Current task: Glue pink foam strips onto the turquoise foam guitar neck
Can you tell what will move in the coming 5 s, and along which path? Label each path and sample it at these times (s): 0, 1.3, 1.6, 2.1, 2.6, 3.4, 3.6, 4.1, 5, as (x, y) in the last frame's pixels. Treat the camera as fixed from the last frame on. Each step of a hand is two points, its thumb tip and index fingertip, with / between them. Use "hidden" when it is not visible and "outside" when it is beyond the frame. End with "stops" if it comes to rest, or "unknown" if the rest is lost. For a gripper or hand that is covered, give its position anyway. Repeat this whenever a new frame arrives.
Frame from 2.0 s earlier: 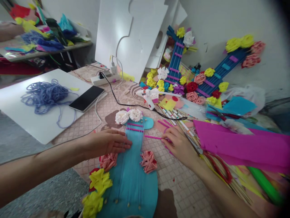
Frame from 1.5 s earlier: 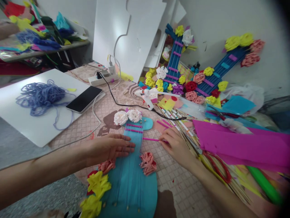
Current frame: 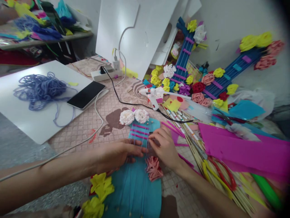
left hand: (144, 153)/(146, 146) (143, 155)/(144, 144) (143, 155)/(144, 144) (137, 153)/(140, 143) (120, 132)/(122, 130) (129, 135)/(127, 138) (127, 133)/(128, 135) (125, 132)/(128, 133) (141, 135)/(140, 136)

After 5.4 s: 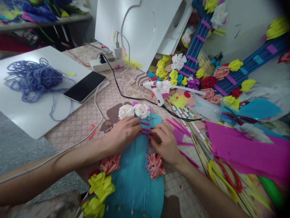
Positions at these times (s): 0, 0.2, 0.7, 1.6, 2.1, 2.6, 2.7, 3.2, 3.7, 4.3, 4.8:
pink foam strip: (145, 133) (144, 133) (144, 133) (138, 132) (136, 131) (137, 131) (136, 130) (135, 131) (141, 133) stops
left hand: (143, 133)/(142, 134) (142, 132)/(141, 134) (142, 133)/(141, 134) (124, 130)/(127, 129) (124, 130)/(126, 129) (122, 130)/(128, 129) (122, 131)/(128, 129) (122, 132)/(130, 129) (120, 139)/(136, 138) (118, 133)/(124, 129) (124, 144)/(122, 135)
right hand: (151, 135)/(150, 135) (151, 134)/(150, 135) (149, 134)/(149, 136) (157, 138)/(148, 134) (152, 136)/(139, 131) (158, 138)/(144, 132) (156, 139)/(141, 133) (150, 138)/(139, 134) (164, 138)/(149, 130) (174, 144)/(168, 146) (184, 155)/(169, 155)

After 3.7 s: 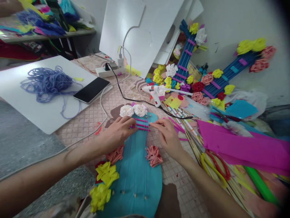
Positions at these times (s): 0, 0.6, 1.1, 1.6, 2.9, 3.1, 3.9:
left hand: (124, 134)/(137, 133) (123, 127)/(127, 124) (128, 135)/(126, 130) (143, 137)/(141, 136) (197, 129)/(194, 128) (179, 120)/(175, 120) (165, 120)/(162, 121)
right hand: (161, 131)/(148, 124) (169, 134)/(165, 138) (178, 144)/(166, 146) (183, 147)/(175, 148) (176, 148)/(169, 135) (182, 137)/(174, 135) (178, 134)/(173, 138)

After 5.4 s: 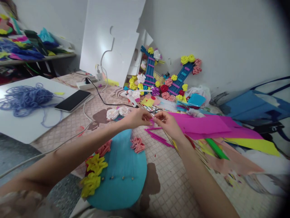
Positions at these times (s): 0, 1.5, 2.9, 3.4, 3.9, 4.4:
left hand: (153, 125)/(152, 121) (150, 128)/(152, 121) (147, 128)/(145, 127) (122, 120)/(122, 122) (116, 120)/(115, 122) (115, 126)/(114, 127)
right hand: (154, 119)/(155, 118) (166, 118)/(163, 119) (157, 118)/(155, 119) (167, 128)/(166, 129) (172, 126)/(171, 122) (156, 133)/(155, 130)

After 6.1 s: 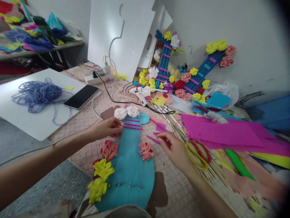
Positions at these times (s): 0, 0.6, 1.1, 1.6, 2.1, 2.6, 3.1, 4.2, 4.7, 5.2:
pink foam strip: (154, 140) hidden hidden hidden hidden hidden (154, 141) (134, 140) (135, 137) (135, 136)
white hot glue gun: (140, 94) (140, 94) (140, 94) (140, 94) (140, 94) (140, 94) (140, 94) (140, 94) (140, 93) (152, 86)
left hand: (124, 130)/(121, 127) (125, 131)/(122, 125) (130, 131)/(129, 129) (133, 136)/(132, 135) (136, 137)/(138, 137) (136, 137)/(137, 135) stops
right hand: (161, 139)/(157, 137) (145, 137)/(139, 136) (145, 137)/(139, 135) (145, 137)/(139, 135) (145, 137)/(138, 136) (149, 134)/(143, 134) (164, 145)/(161, 145) (142, 130)/(137, 132) (143, 101)/(144, 97) (150, 95)/(150, 94)

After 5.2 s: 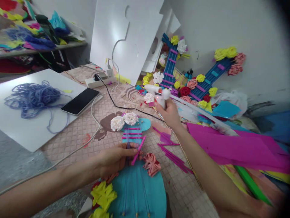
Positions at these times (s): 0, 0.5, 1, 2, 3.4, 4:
white hot glue gun: (158, 93) (174, 161) (165, 167) (167, 162) (170, 147) (169, 143)
right hand: (155, 104)/(156, 102) (172, 168)/(179, 168) (167, 175)/(171, 173) (167, 170)/(173, 168) (170, 153)/(174, 155) (170, 150)/(170, 149)

